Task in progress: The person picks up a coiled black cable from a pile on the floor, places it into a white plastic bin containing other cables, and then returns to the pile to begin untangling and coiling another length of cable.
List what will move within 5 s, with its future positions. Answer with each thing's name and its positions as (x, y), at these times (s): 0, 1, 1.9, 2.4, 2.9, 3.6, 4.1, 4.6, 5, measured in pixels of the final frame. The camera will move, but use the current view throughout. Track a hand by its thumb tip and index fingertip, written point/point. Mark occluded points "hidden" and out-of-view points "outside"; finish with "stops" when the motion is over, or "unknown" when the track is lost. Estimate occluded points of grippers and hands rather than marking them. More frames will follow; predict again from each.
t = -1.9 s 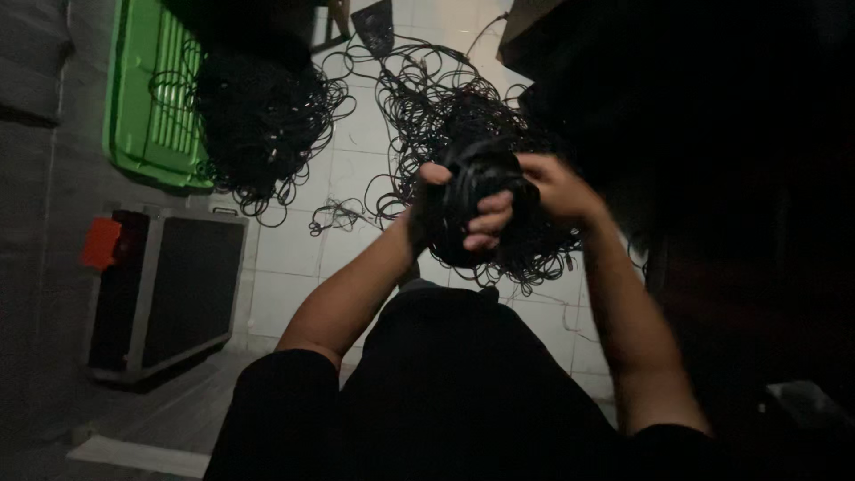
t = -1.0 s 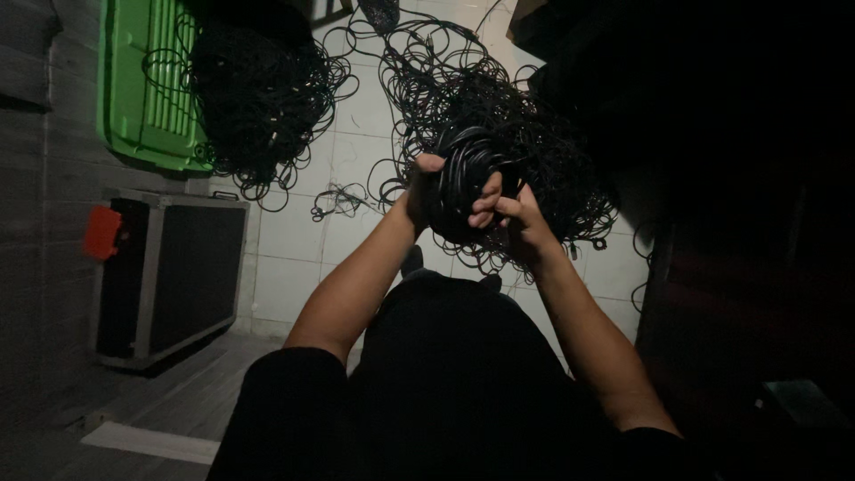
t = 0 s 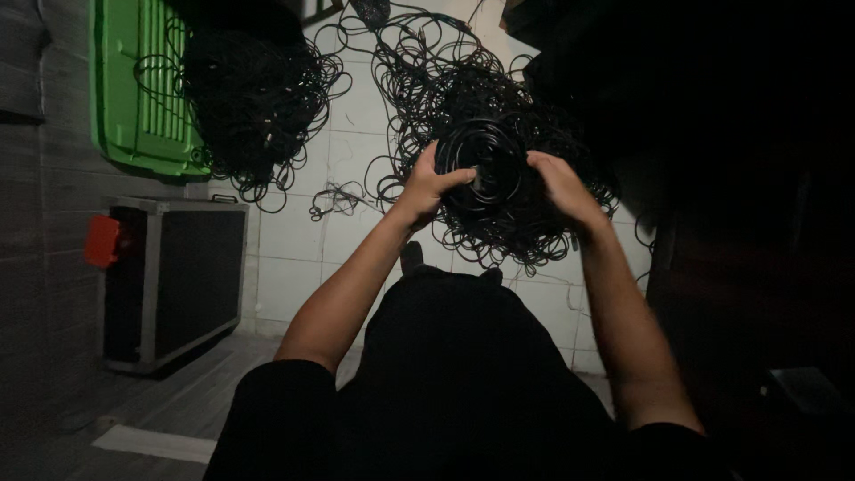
coiled black cable with silver plug: (482, 163) (495, 173) (472, 171) (444, 171) (431, 188) (463, 208) (345, 188) (220, 93) outside
left hand: (473, 173)/(466, 143) (483, 182)/(463, 149) (462, 170)/(462, 151) (416, 166)/(421, 148) (401, 202)/(410, 147) (454, 217)/(434, 185) (329, 188)/(312, 158) (202, 103)/(165, 63) outside
right hand: (533, 157)/(525, 152) (511, 166)/(522, 143) (536, 142)/(496, 138) (498, 146)/(502, 153) (480, 137)/(474, 132) (477, 216)/(490, 144) (369, 178)/(381, 130) (253, 83)/(275, 39) outside

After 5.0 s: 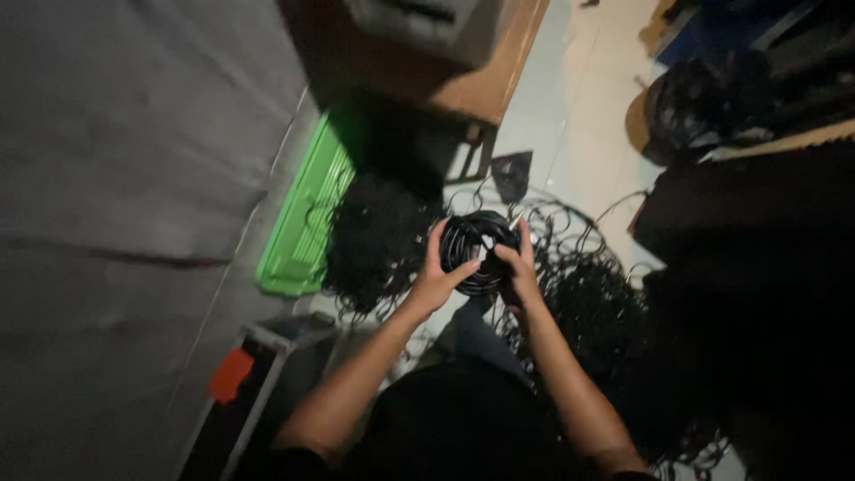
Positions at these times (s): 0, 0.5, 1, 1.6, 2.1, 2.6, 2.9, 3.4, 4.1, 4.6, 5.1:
coiled black cable with silver plug: (478, 251) (569, 145) (640, 10) outside outside outside outside outside outside hidden hidden
left hand: (477, 263)/(449, 218) (577, 117)/(554, 74) outside outside outside outside outside outside outside (745, 61)/(729, 82) (579, 263)/(570, 284)
right hand: (503, 246)/(520, 216) (605, 118)/(625, 97) outside outside outside outside outside outside outside (631, 73)/(634, 76) (496, 283)/(498, 279)

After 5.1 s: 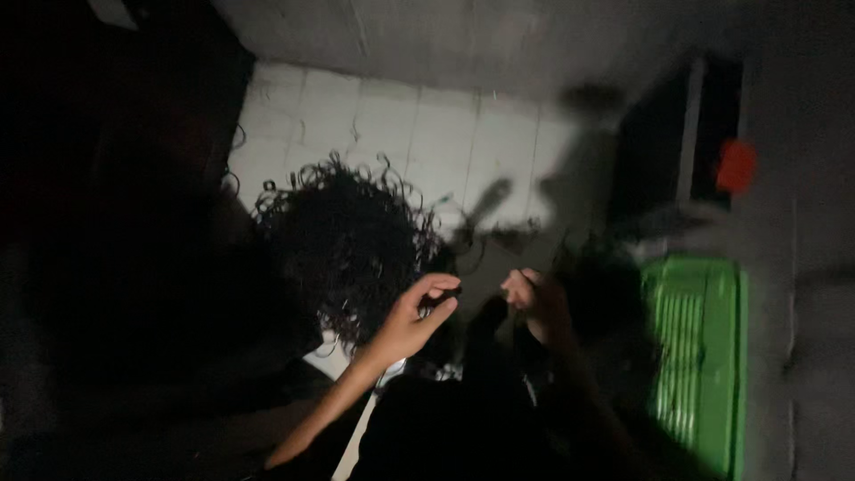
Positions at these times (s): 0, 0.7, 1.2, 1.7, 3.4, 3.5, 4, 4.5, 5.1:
long black cable: hidden hidden hidden hidden hidden (319, 238) (353, 157) (348, 120) (277, 45)
left hand: (459, 302)/(463, 280) (516, 42)/(510, 27) outside (412, 30)/(394, 43) (366, 217)/(367, 223) (377, 209)/(378, 213) (354, 176)/(346, 166) (366, 112)/(356, 123) (300, 10)/(312, 31)
right hand: (512, 277)/(507, 282) (602, 55)/(591, 67) outside outside (324, 255)/(325, 250) (330, 251)/(332, 245) (346, 143)/(350, 152) (296, 122)/(300, 127) (246, 54)/(247, 65)

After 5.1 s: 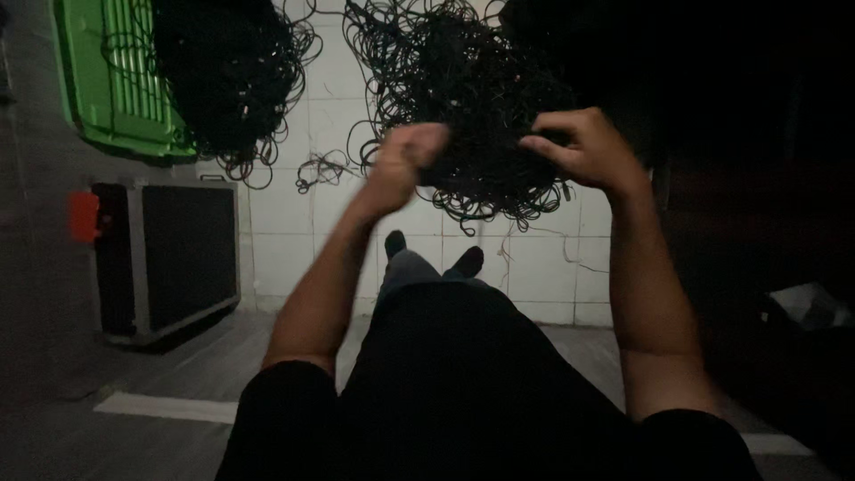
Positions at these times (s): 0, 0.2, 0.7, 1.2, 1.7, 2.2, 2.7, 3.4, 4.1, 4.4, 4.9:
long black cable: (474, 142) (340, 111) (281, 37) (364, 123) (317, 93) (401, 145) (369, 108) (414, 122) (422, 130) (312, 66) (359, 122)
left hand: (411, 132)/(428, 160) (205, 96)/(223, 142) (209, 172)/(198, 102) (334, 137)/(334, 142) (232, 147)/(172, 78) (366, 146)/(369, 156) (297, 77)/(313, 88) (399, 153)/(408, 153) (390, 169)/(387, 162) (265, 76)/(268, 95) (338, 116)/(337, 110)
right hand: (526, 144)/(530, 142) (508, 140)/(508, 142) (399, 74)/(403, 87) (397, 151)/(412, 140) (435, 142)/(454, 159) (430, 167)/(429, 157) (426, 135)/(421, 134) (450, 91)/(438, 103) (463, 117)/(474, 125) (457, 124)/(468, 138) (400, 137)/(398, 138)

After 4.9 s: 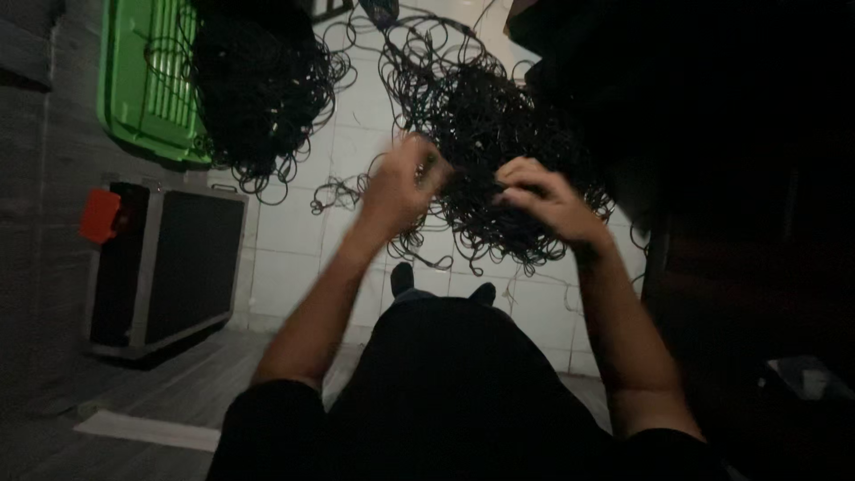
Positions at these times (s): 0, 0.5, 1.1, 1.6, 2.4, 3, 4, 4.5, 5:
long black cable: (461, 176) (489, 235) (378, 162) (477, 222) (465, 222) (355, 166) (336, 167) (442, 243) (383, 161)
left hand: (440, 168)/(432, 161) (501, 244)/(490, 256) (336, 99)/(361, 119) (480, 214)/(471, 240) (464, 196)/(464, 228) (325, 125)/(351, 152) (365, 157)/(363, 169) (456, 269)/(429, 287) (422, 150)/(420, 164)
right hand: (507, 198)/(498, 196) (490, 199)/(474, 194) (479, 276)/(487, 280) (518, 193)/(513, 195) (530, 218)/(526, 216) (454, 260)/(464, 266) (497, 263)/(492, 263) (508, 219)/(502, 222) (514, 275)/(508, 264)

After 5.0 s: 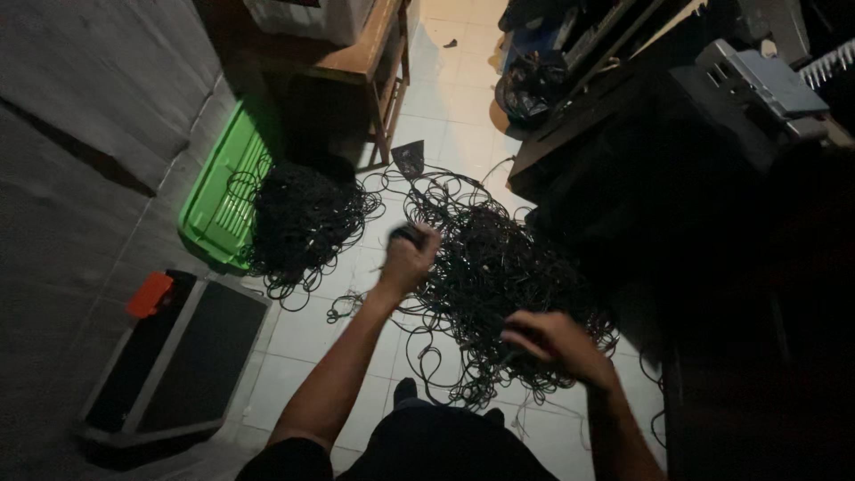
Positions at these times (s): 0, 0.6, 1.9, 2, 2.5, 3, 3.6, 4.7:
long black cable: (407, 239) (398, 260) (394, 207) (415, 216) (462, 322) (363, 191) (437, 264) (445, 272)
left hand: (438, 233)/(436, 247) (389, 200)/(395, 228) (406, 191)/(422, 202) (439, 204)/(451, 209) (453, 337)/(455, 339) (333, 157)/(351, 171) (441, 217)/(439, 242) (452, 239)/(463, 257)
right hand: (513, 341)/(507, 332) (486, 298)/(478, 297) (484, 305)/(486, 311) (494, 302)/(488, 305) (544, 230)/(538, 249) (490, 313)/(491, 321) (507, 272)/(500, 271) (490, 281)/(485, 293)

